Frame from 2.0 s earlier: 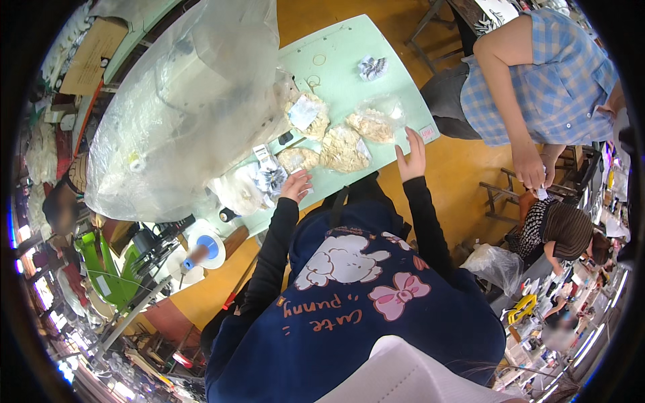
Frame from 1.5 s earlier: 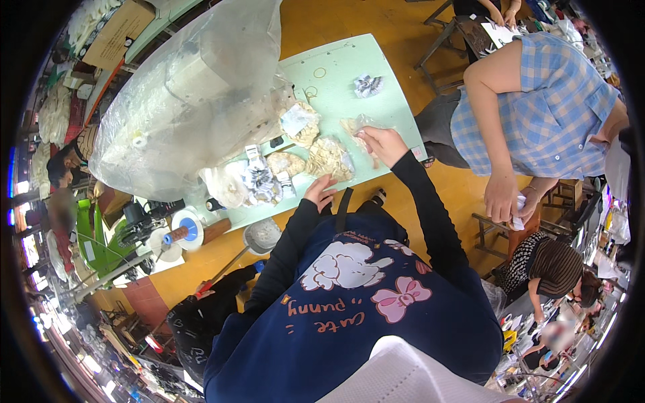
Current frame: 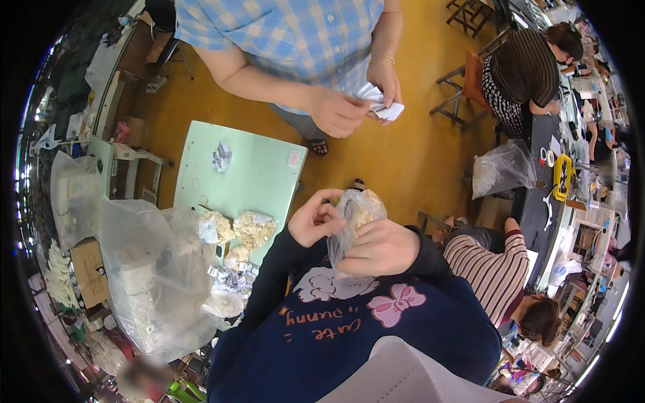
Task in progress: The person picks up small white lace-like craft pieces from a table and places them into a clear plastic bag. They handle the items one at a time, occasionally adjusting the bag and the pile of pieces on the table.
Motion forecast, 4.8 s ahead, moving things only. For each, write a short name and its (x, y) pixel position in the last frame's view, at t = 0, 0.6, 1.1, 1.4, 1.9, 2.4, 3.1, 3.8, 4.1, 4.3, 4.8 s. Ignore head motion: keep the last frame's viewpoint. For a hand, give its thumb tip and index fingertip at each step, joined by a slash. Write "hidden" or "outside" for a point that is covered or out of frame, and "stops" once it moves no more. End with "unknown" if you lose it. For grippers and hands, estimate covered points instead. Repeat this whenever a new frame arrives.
small clear plastic bag: (357, 220) (471, 147) (477, 74) (458, 27) outside outside outside outside outside (144, 11) (120, 39)
pile of small cream-white pieces: (367, 210) (465, 136) (478, 68) (456, 21) outside outside outside outside outside (141, 9) (116, 40)
left hand: (335, 215)/(341, 196) (467, 176)/(471, 173) (457, 64)/(461, 67) (449, 18)/(447, 20) outside outside outside outside outside (142, 15)/(139, 16) (121, 48)/(117, 51)
right hand: (353, 268)/(346, 262) (464, 207)/(458, 202) (497, 100)/(493, 94) (488, 48)/(480, 44) outside outside outside outside outside outside (124, 25)/(121, 27)

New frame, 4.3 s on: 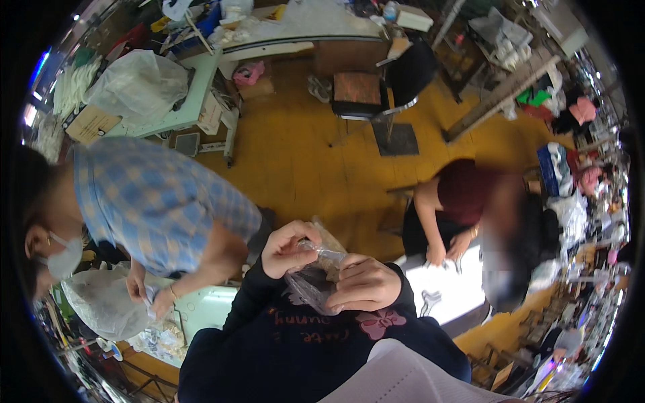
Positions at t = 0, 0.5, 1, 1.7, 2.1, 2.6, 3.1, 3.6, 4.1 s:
small clear plastic bag: (319, 266) (295, 124) (316, 125) (335, 103) (310, 159) (315, 151) (321, 159) (325, 181) (321, 191)
pile of small cream-white pieces: (326, 247) (294, 120) (314, 127) (329, 102) (301, 169) (299, 161) (299, 169) (308, 199) (309, 214)
black chair with orange patterned seat pad: (365, 91) (365, 91) (365, 91) (365, 91) (365, 91) (331, 99) (326, 103) (293, 128) (257, 154)
left hand: (313, 256)/(312, 245) (283, 133)/(276, 125) (308, 119)/(305, 124) (326, 102)/(325, 108) (312, 141)/(309, 149) (310, 144)/(308, 151) (317, 154)/(315, 158) (321, 181)/(320, 187) (317, 193)/(317, 198)
right hand: (338, 310)/(335, 304) (321, 126)/(318, 119) (333, 92)/(323, 85) (389, 61)/(395, 55) (352, 71)/(357, 64) (373, 72)/(380, 68) (373, 74)/(381, 74) (331, 87)/(336, 84) (275, 97)/(279, 92)

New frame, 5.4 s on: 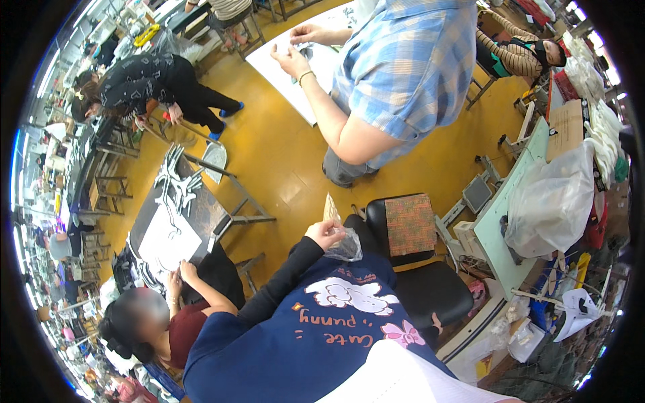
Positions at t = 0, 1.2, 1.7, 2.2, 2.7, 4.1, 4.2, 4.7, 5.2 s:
small clear plastic bag: (341, 236) (333, 230) (328, 237) (331, 242) (353, 242) (357, 161) (355, 158) (334, 152) (332, 143)
pile of small cream-white pieces: (331, 212) (325, 207) (320, 214) (317, 218) (343, 215) (352, 181) (352, 180) (327, 175) (332, 167)
black chair with orange patterned seat pad: (409, 234) (413, 229) (404, 226) (408, 227) (410, 230) (383, 196) (383, 198) (369, 192) (363, 186)
left hand: (344, 235)/(338, 231) (340, 233)/(336, 227) (335, 238)/(332, 232) (335, 243)/(330, 238) (352, 245)/(349, 239) (352, 168)/(351, 169) (349, 164)/(347, 165) (334, 156)/(333, 157) (325, 149)/(322, 149)
right hand: (432, 309)/(439, 314) (458, 282)/(461, 286) (456, 283)/(460, 287) (452, 294)/(456, 297) (446, 302)/(451, 305) (353, 195)/(354, 191) (351, 196)/(352, 192) (347, 194)/(348, 192) (361, 187)/(361, 188)

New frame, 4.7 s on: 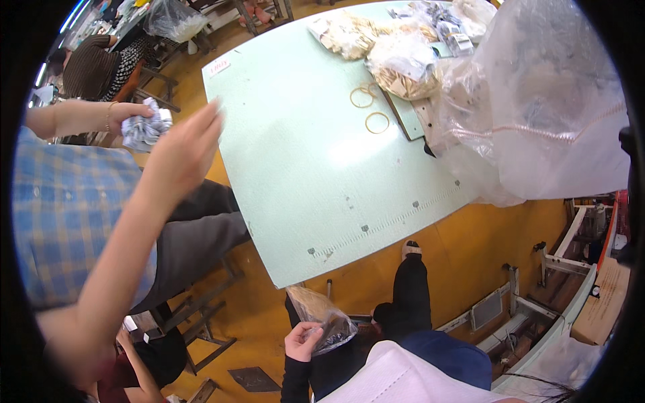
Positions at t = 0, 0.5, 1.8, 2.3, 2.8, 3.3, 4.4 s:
small clear plastic bag: (322, 318) (322, 313) (345, 301) (435, 144) (394, 129) (378, 106) (342, 77)
pile of small cream-white pieces: (312, 304) (321, 299) (320, 280) (439, 149) (397, 139) (369, 142) (349, 153)
black chair with orange patterned seat pad: (361, 330) (357, 319) (348, 401) hidden hidden hidden hidden
left hand: (320, 331)/(318, 328) (306, 329)/(303, 324) (334, 369)/(339, 355) (306, 109)/(310, 100) (325, 140)/(333, 142) (341, 154)/(341, 148) (370, 169)/(314, 122)
right hand: (337, 303)/(340, 296) (357, 304)/(356, 301) (370, 238)/(316, 250) (442, 155)/(439, 125) (418, 104)/(415, 99) (396, 54)/(391, 49) (353, 50)/(349, 40)

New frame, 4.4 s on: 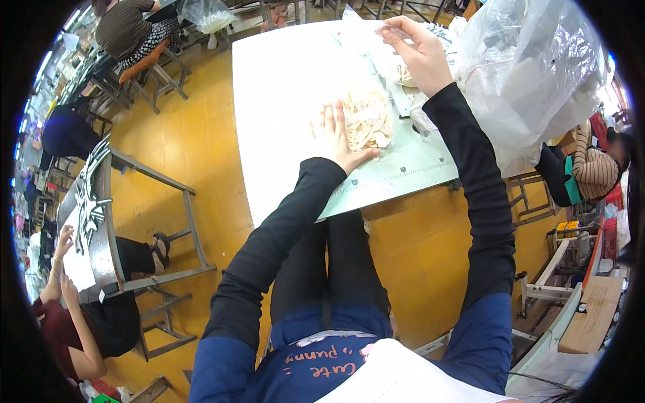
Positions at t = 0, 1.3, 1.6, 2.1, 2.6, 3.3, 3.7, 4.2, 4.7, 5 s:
small clear plastic bag: (373, 55) (374, 43) (372, 45) (382, 43) (393, 33) (353, 308) (324, 301) (349, 274) (385, 282) (390, 290)
left hand: (377, 154)/(332, 103) (374, 149)/(330, 106) (368, 154)/(322, 110) (357, 157)/(321, 108) (302, 154)/(275, 116) (327, 307)/(334, 303) (283, 284)/(296, 278) (331, 293)/(340, 264) (388, 318)/(400, 300) (398, 320)/(411, 303)
right hand: (387, 34)/(384, 29) (392, 33)/(388, 20) (381, 27)/(379, 22) (398, 13)/(394, 5) (455, 49)/(435, 36) (381, 290)/(370, 274) (357, 310)/(350, 307) (384, 281)/(380, 261) (369, 283)/(375, 263) (384, 265)/(384, 246)

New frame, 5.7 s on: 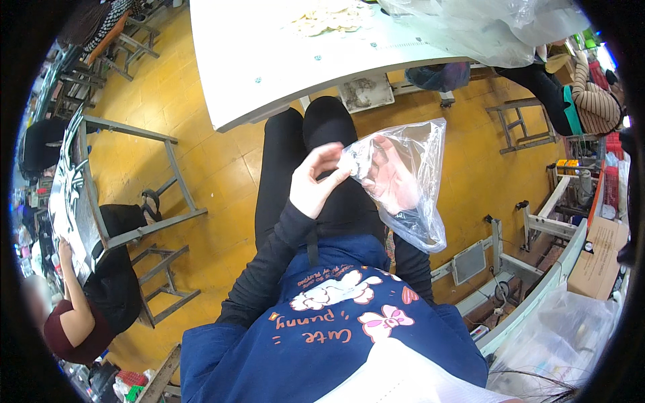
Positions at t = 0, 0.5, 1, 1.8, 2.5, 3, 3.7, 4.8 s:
small clear plastic bag: (403, 179) (380, 182) (305, 165) (309, 151) (341, 121) (329, 124) (345, 121) (344, 125)
left hand: (348, 169)/(342, 147) (334, 172)/(330, 169) (343, 193)/(353, 182) (301, 166)/(292, 133) (305, 133)/(315, 104) (302, 138)/(311, 117) (324, 132)/(318, 109) (330, 136)/(320, 115)
right hand: (397, 146)/(374, 138) (343, 169)/(336, 163) (329, 178)/(330, 171) (309, 12)/(299, 9) (373, 122)/(362, 110) (351, 122)/(351, 122) (336, 70)/(321, 54) (361, 113)/(345, 94)

